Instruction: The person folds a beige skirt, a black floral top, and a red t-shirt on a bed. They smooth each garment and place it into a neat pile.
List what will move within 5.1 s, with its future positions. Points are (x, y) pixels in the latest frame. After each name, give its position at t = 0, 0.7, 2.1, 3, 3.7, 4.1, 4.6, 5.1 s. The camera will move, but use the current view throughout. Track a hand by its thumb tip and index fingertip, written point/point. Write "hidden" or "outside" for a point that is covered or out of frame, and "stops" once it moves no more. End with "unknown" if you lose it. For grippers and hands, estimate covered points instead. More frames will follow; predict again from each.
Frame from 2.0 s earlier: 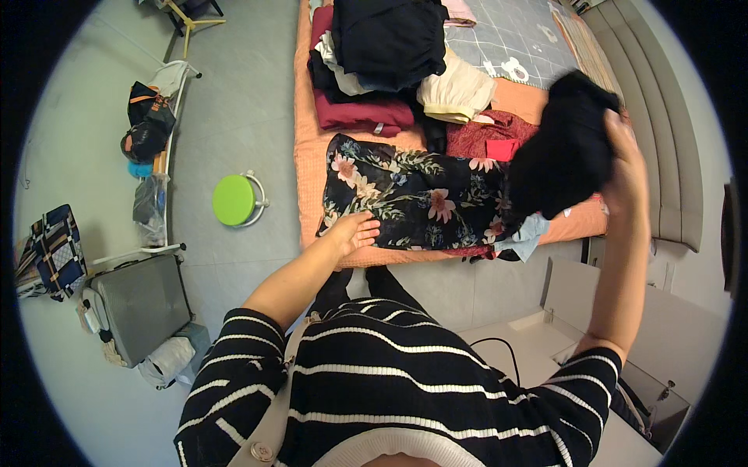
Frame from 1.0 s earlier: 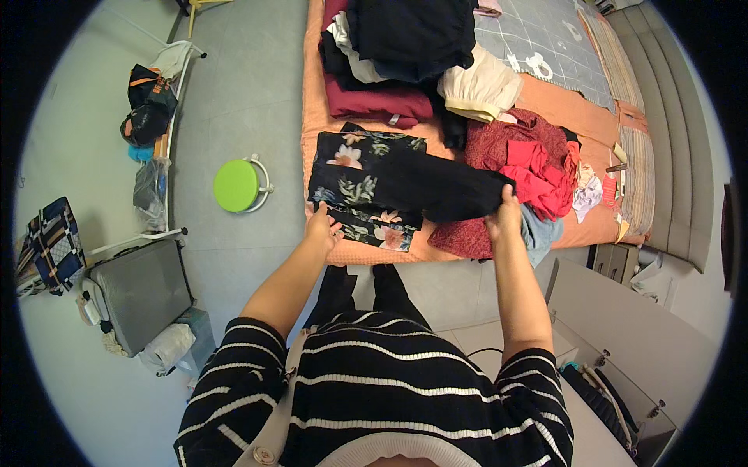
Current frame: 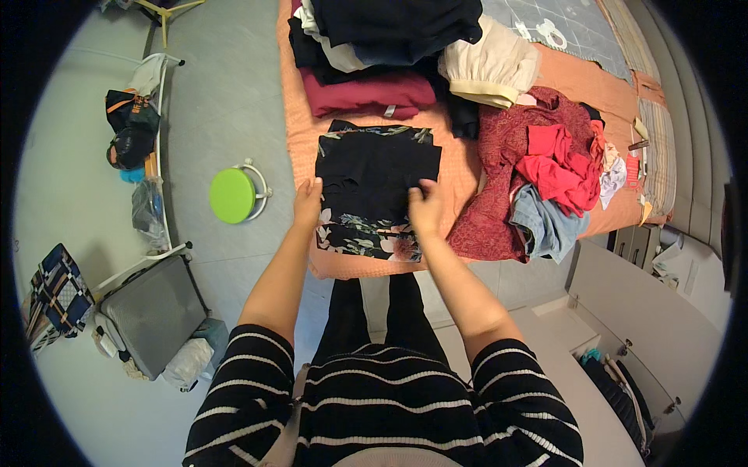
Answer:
black floral top: (374, 187) (369, 188) (346, 211) (605, 243) (369, 150) (247, 189) (229, 224) (266, 170)
left hand: (315, 182)/(313, 181) (330, 183)/(327, 183) (318, 214)/(350, 201) (496, 202)/(585, 171) (291, 199)/(308, 178) (289, 210)/(305, 203) (264, 205)/(267, 194) (252, 192)/(253, 186)
right hand: (411, 190)/(420, 183) (380, 192)/(393, 175) (333, 267)/(331, 242) (700, 350)/(709, 297) (391, 138)/(383, 128) (212, 236)/(217, 223) (149, 300)/(154, 288) (264, 189)/(255, 183)

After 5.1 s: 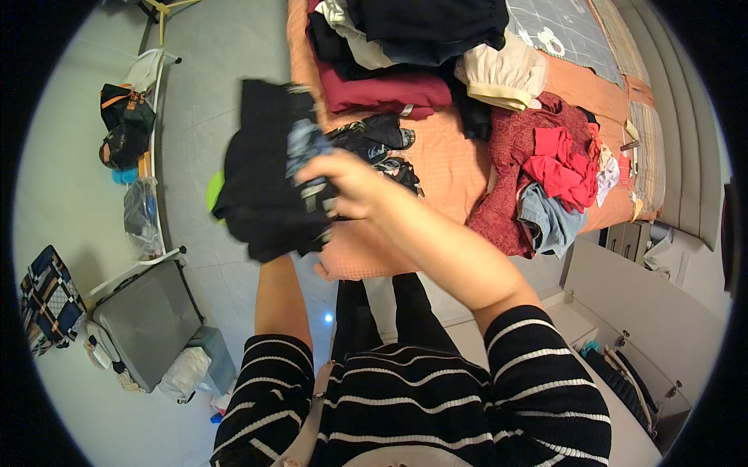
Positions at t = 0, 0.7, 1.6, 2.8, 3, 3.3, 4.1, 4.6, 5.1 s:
black floral top: (286, 163) (442, 152) (377, 162) (488, 187) (591, 70) (536, 53) (525, 62) (535, 71) (535, 71)
red t-shirt with white unicorn print: (559, 181) (559, 181) (559, 181) (559, 181) (559, 181) (559, 181) (559, 181) (567, 181) (540, 197)
left hand: (264, 189)/(262, 184) (352, 198)/(326, 176) (326, 164)/(344, 169) (469, 191)/(457, 171) (558, 81)/(524, 43) (521, 90)/(495, 52) (482, 98)/(501, 67) (538, 164)/(521, 151) (530, 227)/(535, 189)
right hand: (303, 177)/(291, 171) (540, 151)/(530, 144) (399, 166)/(397, 155) (491, 209)/(490, 197) (586, 112)/(583, 98) (524, 79)/(525, 76) (537, 143)/(537, 140) (567, 189)/(571, 185) (523, 279)/(531, 249)

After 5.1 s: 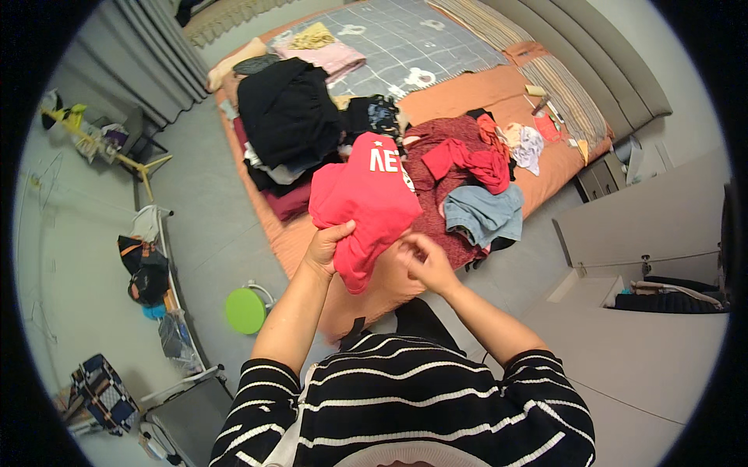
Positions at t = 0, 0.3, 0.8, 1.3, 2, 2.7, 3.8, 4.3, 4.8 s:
red t-shirt with white unicorn print: (365, 204) (323, 237) (361, 231) (325, 161) (279, 257) (320, 250) (298, 178) (367, 235) (376, 251)
left hand: (353, 223)/(363, 202) (264, 232)/(274, 207) (229, 225)/(245, 232) (326, 201)/(325, 188) (261, 178)/(262, 183) (287, 186)/(304, 198) (124, 214)/(131, 202) (286, 318)/(290, 315) (323, 330)/(326, 332)
right hand: (398, 259)/(398, 238) (383, 218)/(374, 225) (382, 124)/(383, 150) (304, 42)/(289, 65) (298, 114)/(288, 117) (320, 210)/(325, 209) (492, 27)/(488, 29) (459, 242)/(463, 243) (436, 270)/(437, 271)

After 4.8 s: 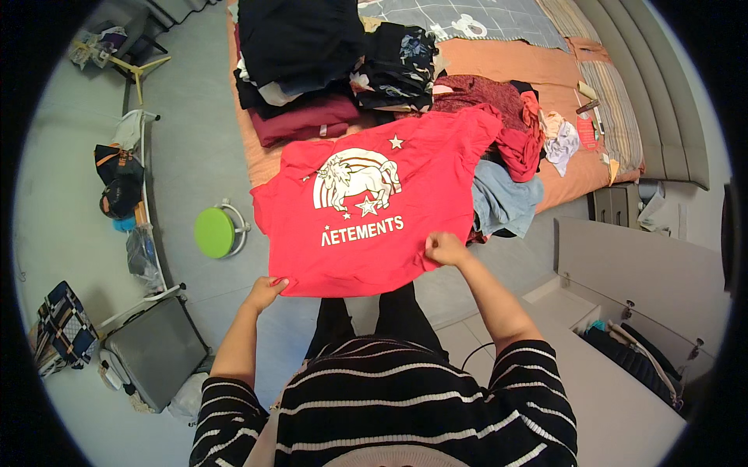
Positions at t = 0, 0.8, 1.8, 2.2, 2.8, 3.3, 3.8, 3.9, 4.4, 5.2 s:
red t-shirt with white unicorn print: (368, 204) (383, 209) (352, 213) (376, 198) (387, 208) (363, 192) (180, 100) (149, 109) (215, 157) (191, 305)
left hand: (287, 282)/(290, 282) (305, 309)/(299, 311) (263, 235)/(265, 230) (400, 201)/(399, 192) (350, 181)/(339, 181) (295, 176)/(299, 158) (62, 126)/(70, 101) unknown
right hand: (429, 247)/(430, 248) (554, 180)/(544, 169) (366, 237)/(372, 223) (403, 221)/(404, 214) (418, 177)/(454, 159) (417, 185)/(417, 166) (354, 8)/outside outside (302, 47)/(304, 5) (359, 334)/(314, 227)

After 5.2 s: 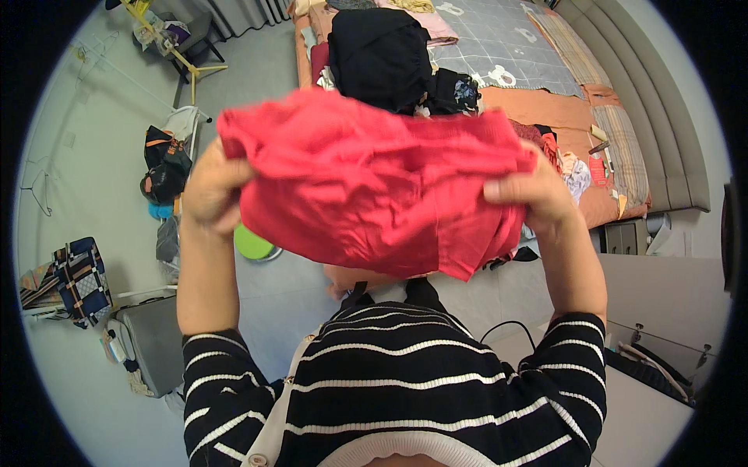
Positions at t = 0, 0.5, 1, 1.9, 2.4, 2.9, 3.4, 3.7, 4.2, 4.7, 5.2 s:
red t-shirt with white unicorn print: (374, 181) (378, 169) (377, 209) (381, 235) (378, 242) (379, 243) (453, 145) (455, 80) (451, 90) stops
plain red long-sleeved top: (547, 146) (547, 146) (547, 146) (547, 146) (547, 146) (547, 146) (547, 146) (547, 146) (547, 146) (547, 146) (562, 125)
left hand: (270, 158)/(286, 116) (330, 122)/(332, 113) (322, 233)/(329, 231) (347, 240)/(331, 229) (341, 260)/(336, 251) (357, 252)/(356, 252) (435, 180)/(431, 168) (457, 122)/(457, 123) (446, 139)/(449, 138) (447, 133)/(446, 114) (481, 164)/(485, 177)
right hand: (488, 192)/(462, 149) (413, 127)/(412, 118) (418, 235)/(415, 227) (408, 243)/(429, 230) (403, 270)/(416, 260) (404, 260)/(405, 261) (488, 142)/(479, 127) (475, 71)/(476, 50) (432, 115)/(435, 97) (490, 128)/(491, 120) (496, 171)/(494, 167)

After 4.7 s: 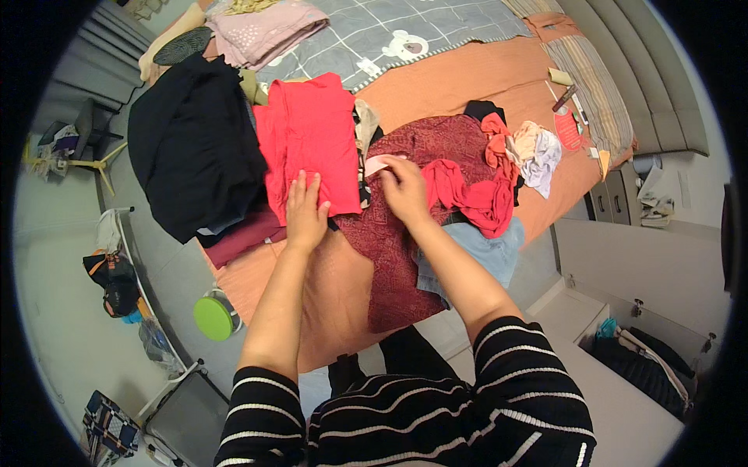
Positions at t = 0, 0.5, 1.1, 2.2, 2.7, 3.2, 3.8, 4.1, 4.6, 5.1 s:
red t-shirt with white unicorn print: (310, 142) (301, 167) stops
plain red long-sleeved top: (467, 196) (446, 263) (264, 396) (259, 446) (262, 435) (242, 428) outside outside (267, 455) (289, 319)
left hand: (325, 203)/(315, 175) (374, 259)/(390, 261) (286, 388)/(277, 371) (272, 439)/(273, 419) (234, 408)/(232, 398) (166, 405)/(166, 398) (164, 434)/(147, 424) (158, 429)/(156, 426) (184, 411)/(180, 407) (256, 300)/(239, 290)
right hand: (386, 173)/(384, 160) (388, 292)/(386, 280) (322, 416)/(324, 370) (283, 437)/(251, 425) (259, 420)/(252, 382) (304, 381)/(301, 370) outside outside (349, 399)/(361, 387) (324, 264)/(328, 250)

